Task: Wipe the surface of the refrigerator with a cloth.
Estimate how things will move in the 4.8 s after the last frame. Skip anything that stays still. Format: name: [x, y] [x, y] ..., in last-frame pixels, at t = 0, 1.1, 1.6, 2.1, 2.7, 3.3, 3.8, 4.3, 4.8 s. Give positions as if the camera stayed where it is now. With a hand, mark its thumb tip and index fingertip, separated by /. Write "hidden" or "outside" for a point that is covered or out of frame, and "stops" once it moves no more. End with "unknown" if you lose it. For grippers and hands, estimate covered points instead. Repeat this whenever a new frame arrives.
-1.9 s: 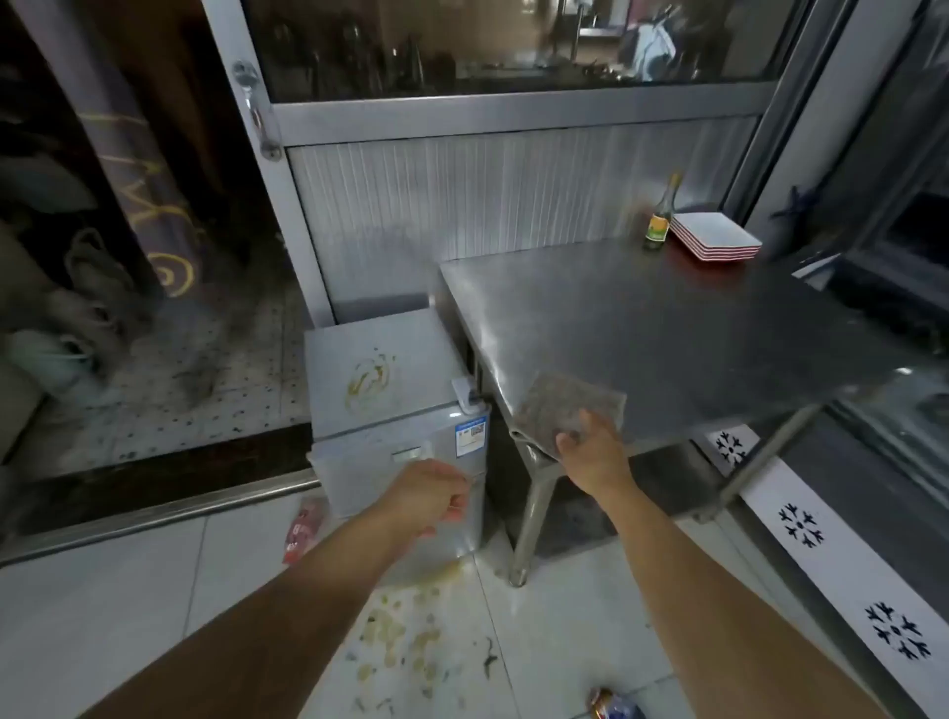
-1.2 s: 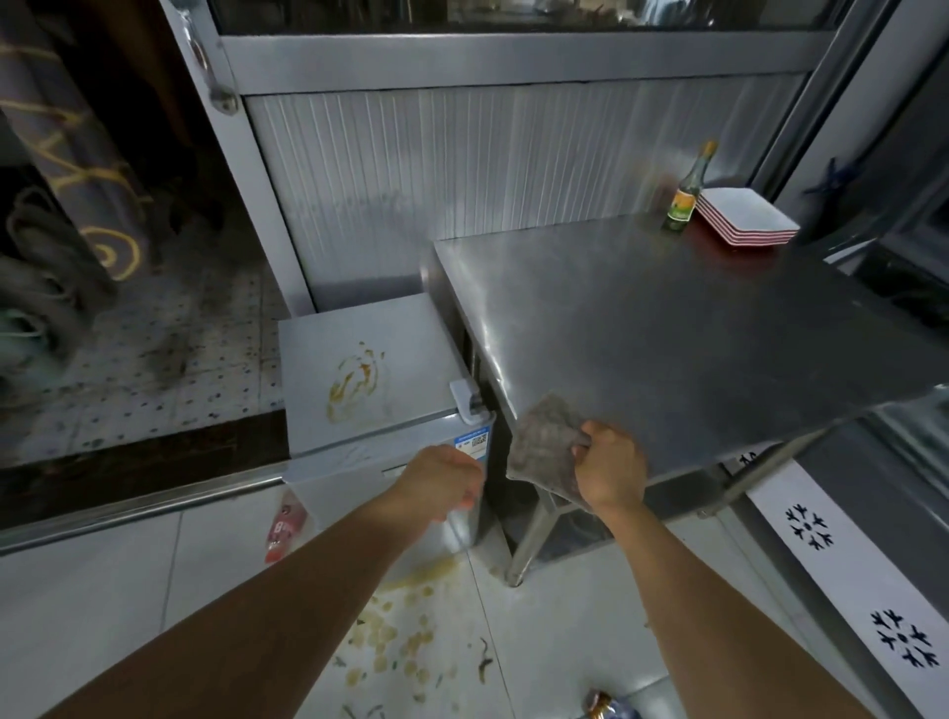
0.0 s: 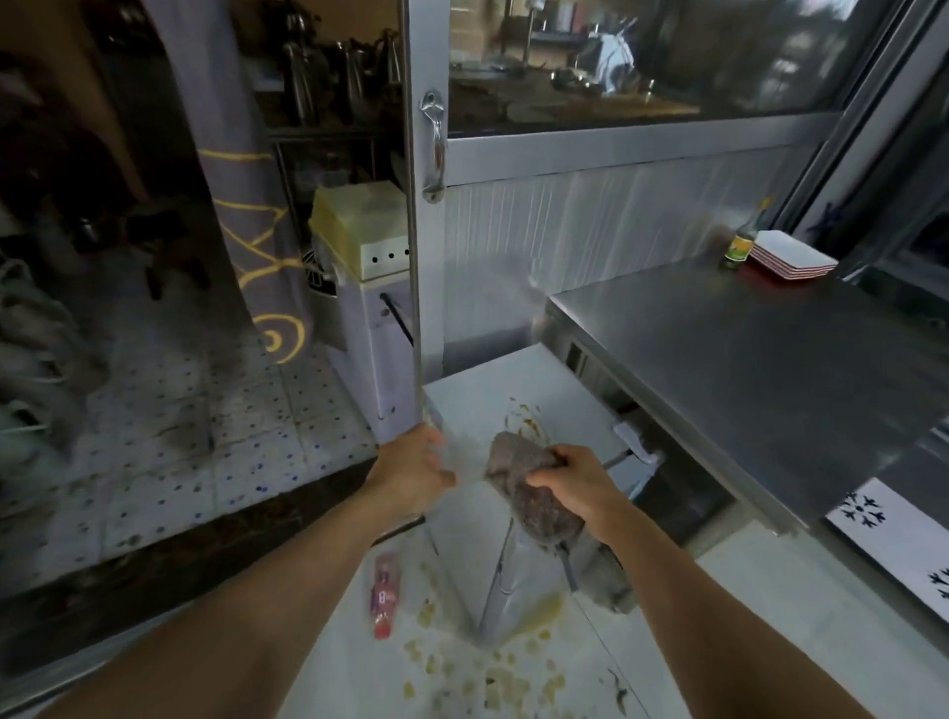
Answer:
gray-brown cleaning cloth: [528, 483] [530, 360] [532, 349] [508, 351] [569, 376] [592, 398] [599, 413] [609, 421] [642, 441]
left hand: [458, 473]/[444, 440] [490, 365]/[502, 347] [499, 380]/[505, 367] [500, 377]/[492, 372] [509, 381]/[531, 358] [527, 392]/[548, 373] [545, 407]/[578, 393] stops
right hand: [526, 476]/[530, 474] [524, 358]/[545, 359] [527, 355]/[541, 337] [501, 367]/[501, 350] [560, 381]/[580, 367] [581, 396]/[608, 386] [580, 417]/[619, 399] [612, 414]/[639, 410] [624, 444]/[667, 450]

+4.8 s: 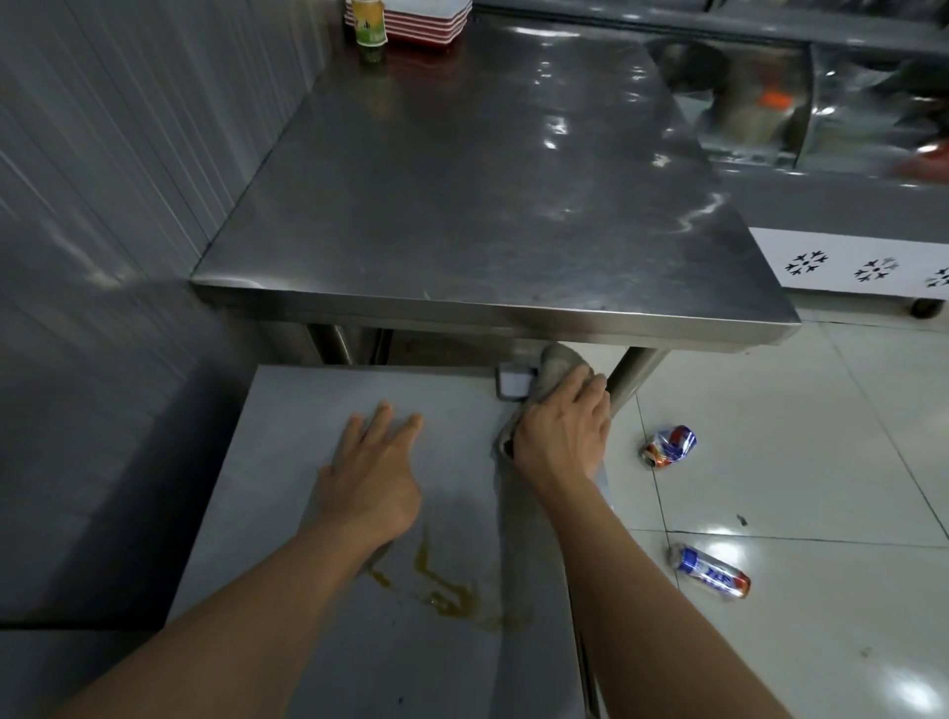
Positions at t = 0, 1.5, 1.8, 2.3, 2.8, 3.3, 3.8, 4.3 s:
gray-brown cleaning cloth: [549, 379] [553, 451] [557, 577] [499, 576] [412, 578] [370, 526] [317, 496] [219, 495]
left hand: [394, 474]/[414, 403] [435, 500]/[451, 443] [435, 531]/[450, 470] [355, 555]/[364, 482] [296, 595]/[307, 510] [251, 620]/[251, 531] [223, 647]/[207, 562] outside/[127, 621]
right hand: [534, 405]/[584, 364] [552, 454]/[566, 400] [564, 568]/[565, 492] [507, 588]/[501, 508] [418, 599]/[417, 520] [379, 538]/[372, 468] [324, 514]/[327, 448] [217, 510]/[208, 453]

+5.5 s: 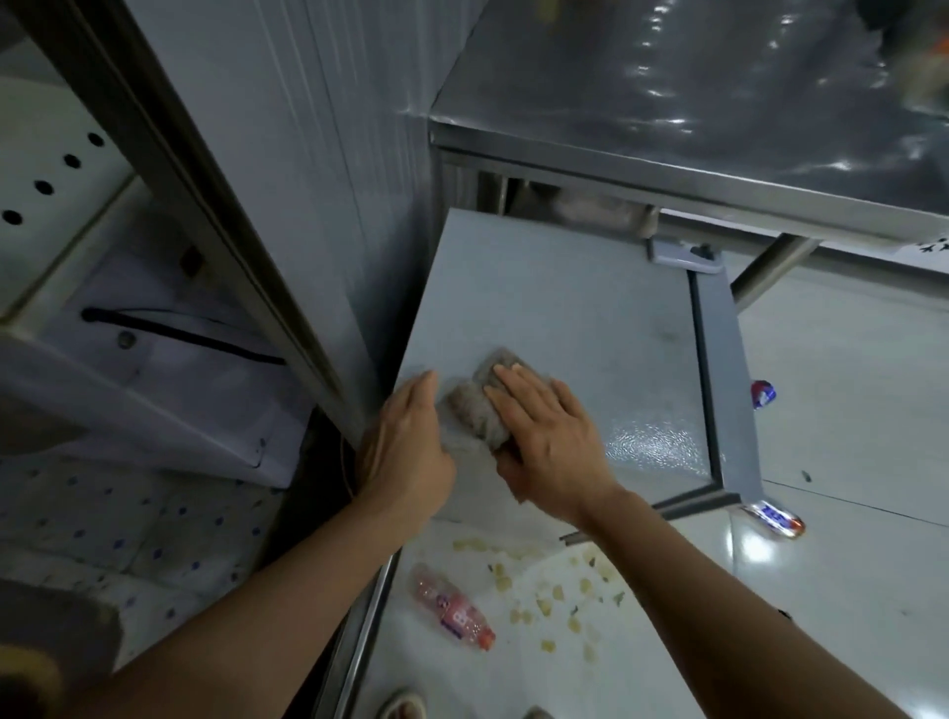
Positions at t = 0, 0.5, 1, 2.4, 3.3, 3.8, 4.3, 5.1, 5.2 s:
gray-brown cleaning cloth: [485, 405] [483, 366] [651, 388] [716, 395] [546, 426] [691, 463] [688, 462] [610, 456] [647, 466]
left hand: [428, 429]/[425, 360] [435, 413]/[439, 357] [524, 410]/[530, 353] [599, 391]/[579, 347] [465, 452]/[498, 377] [490, 466]/[495, 389] [522, 458]/[498, 398] [523, 457]/[501, 402] [507, 455]/[493, 406]
right hand: [505, 456]/[494, 393] [480, 384]/[490, 328] [649, 396]/[680, 353] [716, 406]/[740, 365] [551, 452]/[566, 407] [693, 491]/[722, 447] [684, 490]/[714, 444] [610, 482]/[642, 440] [638, 491]/[677, 452]

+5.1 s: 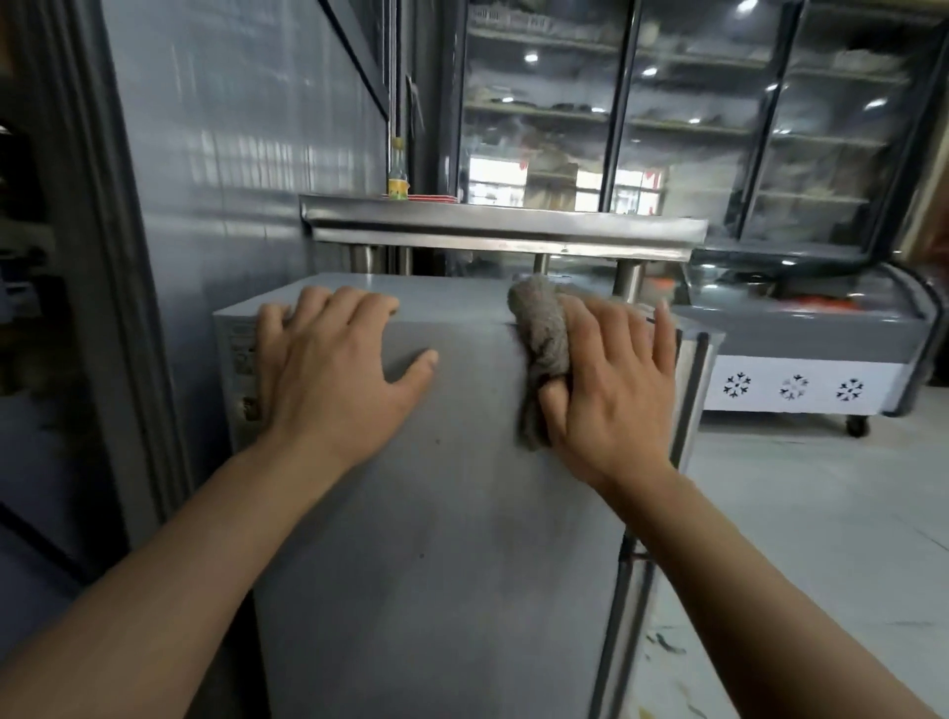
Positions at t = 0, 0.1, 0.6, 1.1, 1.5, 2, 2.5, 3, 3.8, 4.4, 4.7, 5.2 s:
gray-brown cleaning cloth: [543, 338] [590, 338] [308, 316] [228, 354] [293, 494] [373, 530] [461, 539] [547, 486] [620, 478] [600, 607] [610, 494] [505, 508]
left hand: [432, 347]/[390, 312] [408, 356]/[380, 312] [191, 375]/[179, 292] [129, 447]/[119, 370] [197, 472]/[182, 387] [282, 457]/[212, 359] [342, 480]/[259, 389] [457, 498]/[464, 392] [515, 506]/[538, 410] [476, 571]/[531, 499] [462, 593]/[514, 516] [364, 624]/[390, 534]
right hand: [557, 369]/[568, 302] [595, 370]/[611, 306] [310, 368]/[340, 304] [233, 419]/[206, 353] [331, 532]/[279, 480] [404, 568]/[369, 509] [488, 558]/[458, 507] [557, 512]/[556, 458] [627, 499]/[652, 438] [606, 621]/[620, 573] [600, 506]/[644, 457] [511, 527]/[524, 472]

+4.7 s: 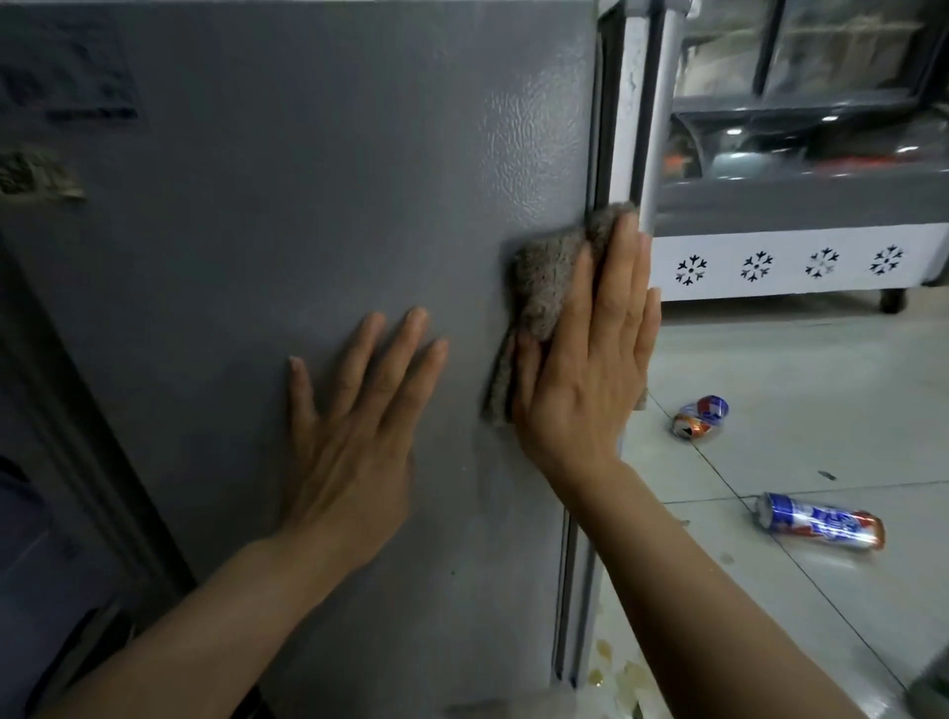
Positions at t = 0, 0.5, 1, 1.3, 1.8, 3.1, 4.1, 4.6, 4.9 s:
gray-brown cleaning cloth: [552, 293] [413, 319] [309, 423] [285, 502] [187, 508] [250, 473] [459, 502] [536, 511] [567, 410]
left hand: [392, 440]/[433, 335] [277, 478]/[280, 368] [212, 512]/[224, 395] [173, 537]/[172, 433] [150, 554]/[63, 461] [216, 584]/[156, 504] [367, 601]/[384, 492] [414, 594]/[428, 483] [454, 566]/[484, 461]
right hand: [541, 311]/[593, 235] [427, 346]/[430, 266] [342, 435]/[296, 371] [314, 543]/[249, 505] [232, 513]/[171, 463] [284, 471]/[237, 440] [481, 521]/[450, 490] [543, 532]/[531, 502] [575, 428]/[579, 398]

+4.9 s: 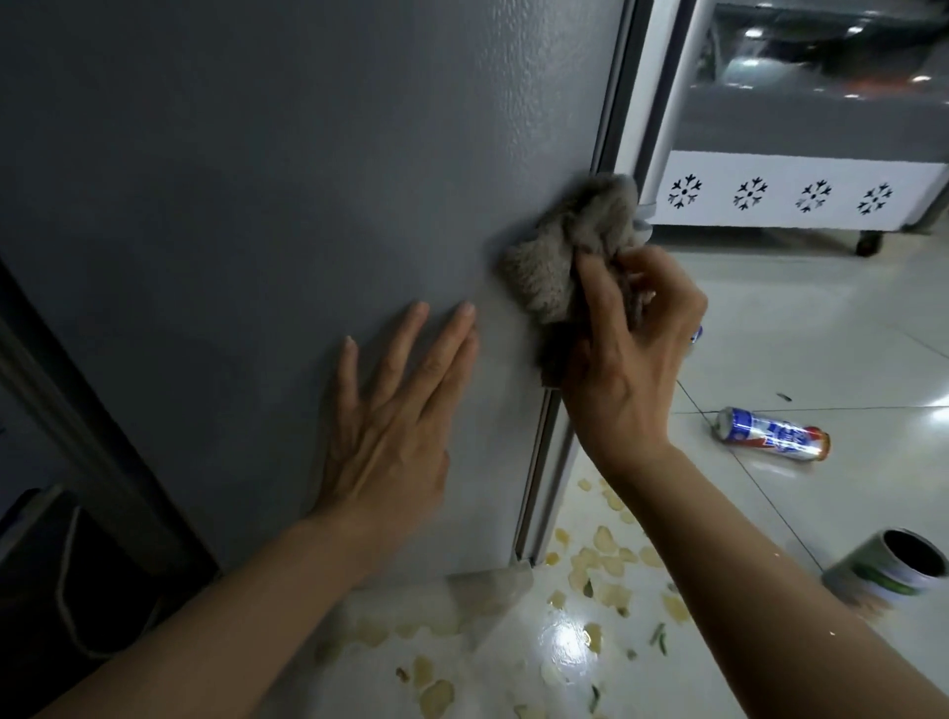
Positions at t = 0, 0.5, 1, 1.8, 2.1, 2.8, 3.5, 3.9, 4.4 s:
gray-brown cleaning cloth: [566, 267] [524, 488] [490, 499] [362, 412] [346, 527] [220, 512] [174, 518] [223, 557] [274, 563]
left hand: [424, 438]/[466, 324] [404, 509]/[469, 422] [389, 502]/[442, 431] [233, 537]/[268, 453] [206, 567]/[235, 474] [183, 571]/[108, 485] [169, 617]/[140, 538] [168, 628]/[154, 553] [223, 593]/[214, 524]
right hand: [573, 289]/[583, 251] [541, 512]/[542, 488] [515, 505]/[492, 484] [400, 423]/[371, 385] [371, 547]/[319, 531] [252, 511]/[215, 488] [200, 530]/[163, 503] [242, 580]/[205, 561] [267, 588]/[241, 576]

